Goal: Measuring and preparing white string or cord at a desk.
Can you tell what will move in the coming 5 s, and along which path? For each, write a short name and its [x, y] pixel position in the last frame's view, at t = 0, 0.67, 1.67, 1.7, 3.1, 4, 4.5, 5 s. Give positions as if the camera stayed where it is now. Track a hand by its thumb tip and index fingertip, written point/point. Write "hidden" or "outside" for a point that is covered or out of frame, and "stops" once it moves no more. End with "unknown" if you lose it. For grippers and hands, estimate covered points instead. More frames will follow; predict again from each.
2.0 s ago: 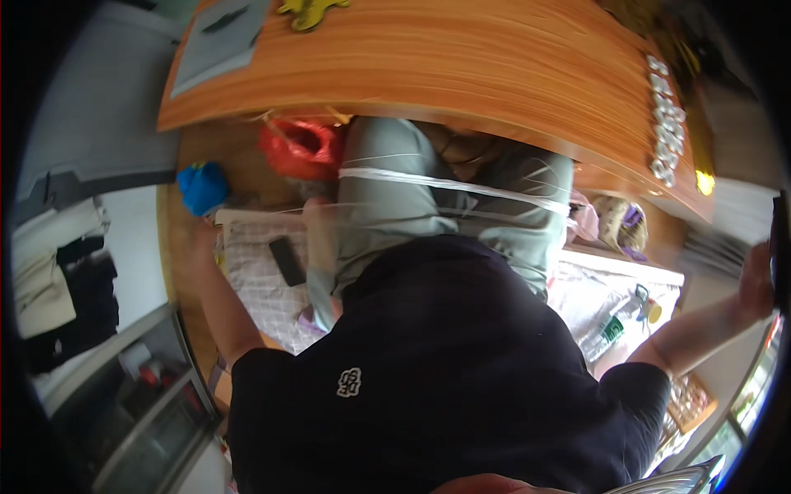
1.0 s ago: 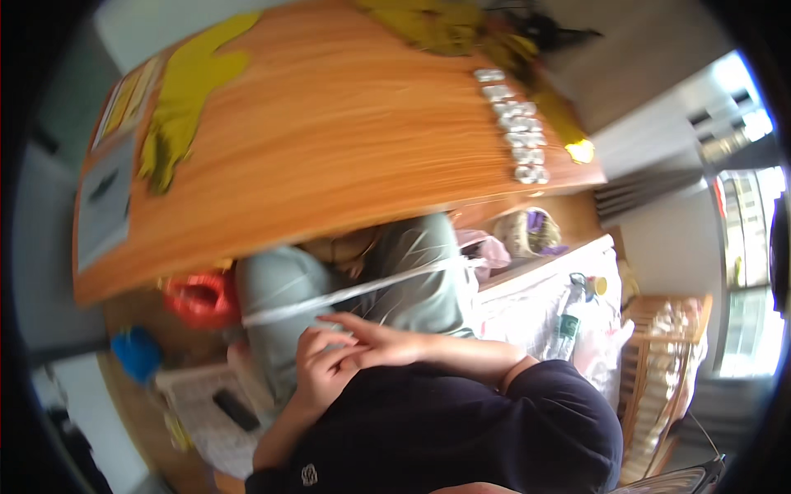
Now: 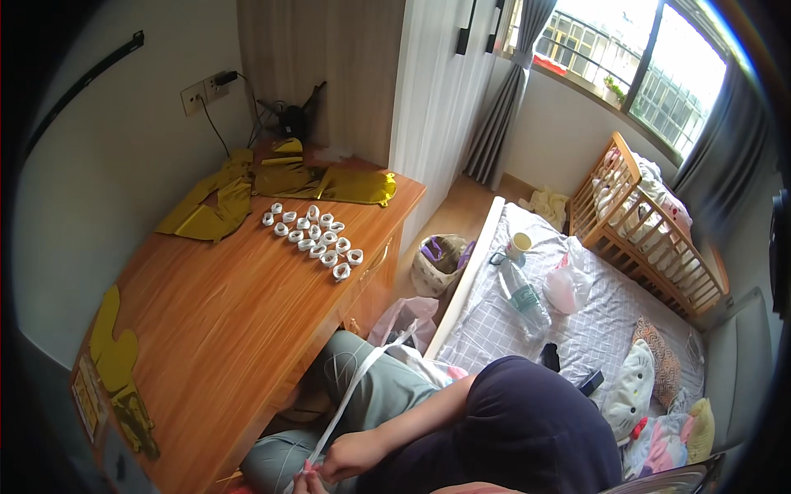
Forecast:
thin white string: [310, 467] [314, 466] [310, 462] [312, 460] [325, 479] [327, 464] [353, 459] [377, 460]
left hand: [312, 474]/[316, 469] [311, 479]/[298, 471] [324, 470]/[308, 460] [326, 468]/[308, 454] outside/[339, 483] [333, 465]/[325, 452] [368, 461]/[370, 456] [384, 463]/[391, 456]
right hand: [332, 480]/[336, 474] [327, 468]/[334, 474] [330, 467]/[343, 470] [333, 466]/[345, 468] [342, 471]/[349, 477] [337, 465]/[340, 463] [332, 454]/[347, 457] [348, 459]/[372, 458]

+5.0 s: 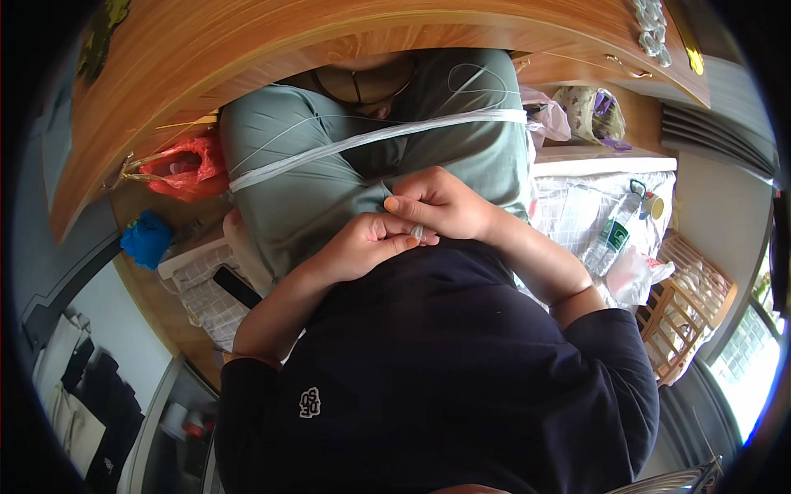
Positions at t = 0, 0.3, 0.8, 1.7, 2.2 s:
thin white string: [417, 231] [404, 212] [363, 190] [334, 117] [275, 194]
left hand: [417, 240]/[431, 238] [402, 223]/[382, 216] [369, 199]/[352, 185] [275, 139]/[266, 128] [188, 207]/[192, 205]
right hand: [390, 202]/[416, 224] [407, 186]/[404, 188] [552, 125]/[555, 111] [705, 108]/[709, 105] [332, 190]/[332, 155]

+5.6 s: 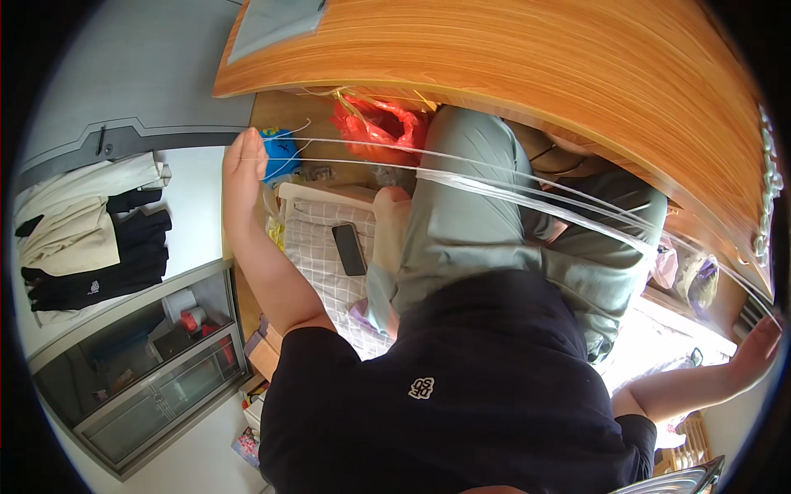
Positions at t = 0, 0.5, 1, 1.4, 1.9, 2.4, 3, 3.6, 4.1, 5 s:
thin white string: [507, 179] [531, 209] [585, 231] [518, 211] [530, 200] [527, 214] [535, 224] [554, 225] [533, 231] [522, 269]
left hand: [250, 129]/[256, 151] [285, 147]/[294, 162] [358, 173]/[353, 152] [526, 249]/[524, 226] [534, 215]/[520, 216] [522, 206]/[524, 214] [526, 228]/[516, 233] [528, 252]/[539, 227] [501, 235]/[513, 243] [505, 261]/[515, 265]

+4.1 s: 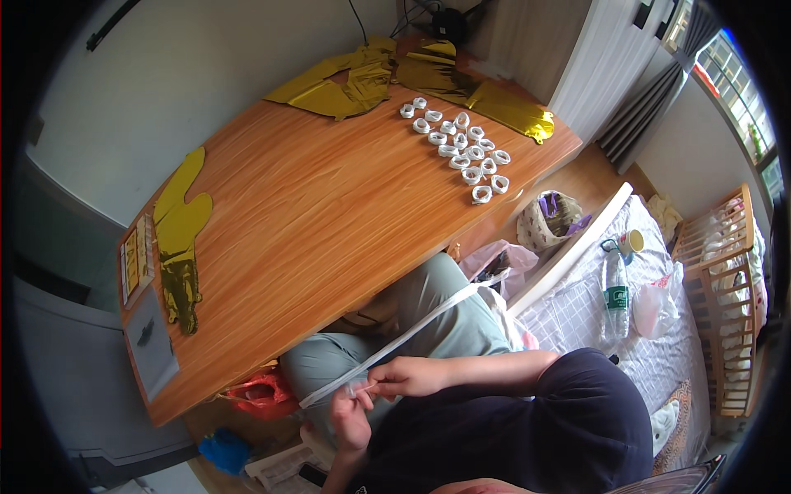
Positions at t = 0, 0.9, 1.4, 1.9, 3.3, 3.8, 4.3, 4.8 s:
thin white string: [355, 389] [362, 413] [357, 409] [351, 416] [351, 374] [360, 384] [361, 374] [363, 386]
left hand: [339, 408]/[355, 403] [342, 420]/[367, 412] [324, 416]/[360, 415] [320, 416]/[355, 407] [357, 392]/[357, 388] [363, 390]/[362, 389] [370, 387]/[367, 385] [374, 391]/[370, 388]
right hand: [374, 394]/[380, 398] [378, 404]/[387, 405] [388, 413]/[394, 410] [386, 409]/[395, 409] [381, 394]/[394, 396] [373, 396]/[389, 397] [369, 378]/[361, 371] [378, 395]/[371, 391]

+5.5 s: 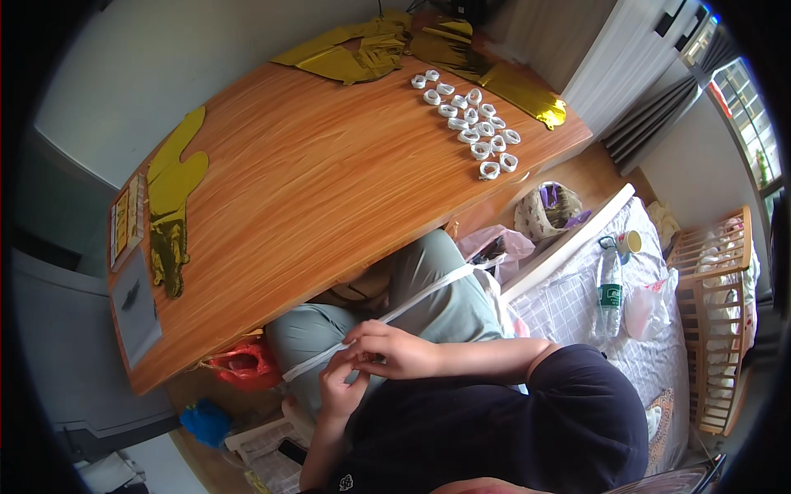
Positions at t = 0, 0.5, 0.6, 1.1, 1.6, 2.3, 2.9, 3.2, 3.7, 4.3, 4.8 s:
thin white string: [350, 352] [362, 342] [364, 347] [367, 350] [386, 368] [393, 368] [386, 352] [532, 168] [520, 150] [507, 159] [507, 159]
left hand: [364, 365]/[365, 356] [373, 356]/[370, 347] [375, 351]/[371, 343] [378, 362]/[374, 348] [394, 376]/[395, 371] [404, 375]/[401, 371] [378, 361]/[371, 354] [363, 357]/[365, 350] [337, 336]/[352, 330] [347, 340]/[347, 329] [352, 342]/[348, 329]
right hand: [361, 365]/[350, 354] [371, 358]/[369, 354] [380, 357]/[378, 352] [375, 353]/[366, 344] [393, 370]/[388, 364] [393, 363]/[399, 364] [401, 344]/[393, 340] [527, 181]/[528, 173] [531, 149]/[533, 142] [384, 314]/[375, 306] [364, 335]/[363, 333]

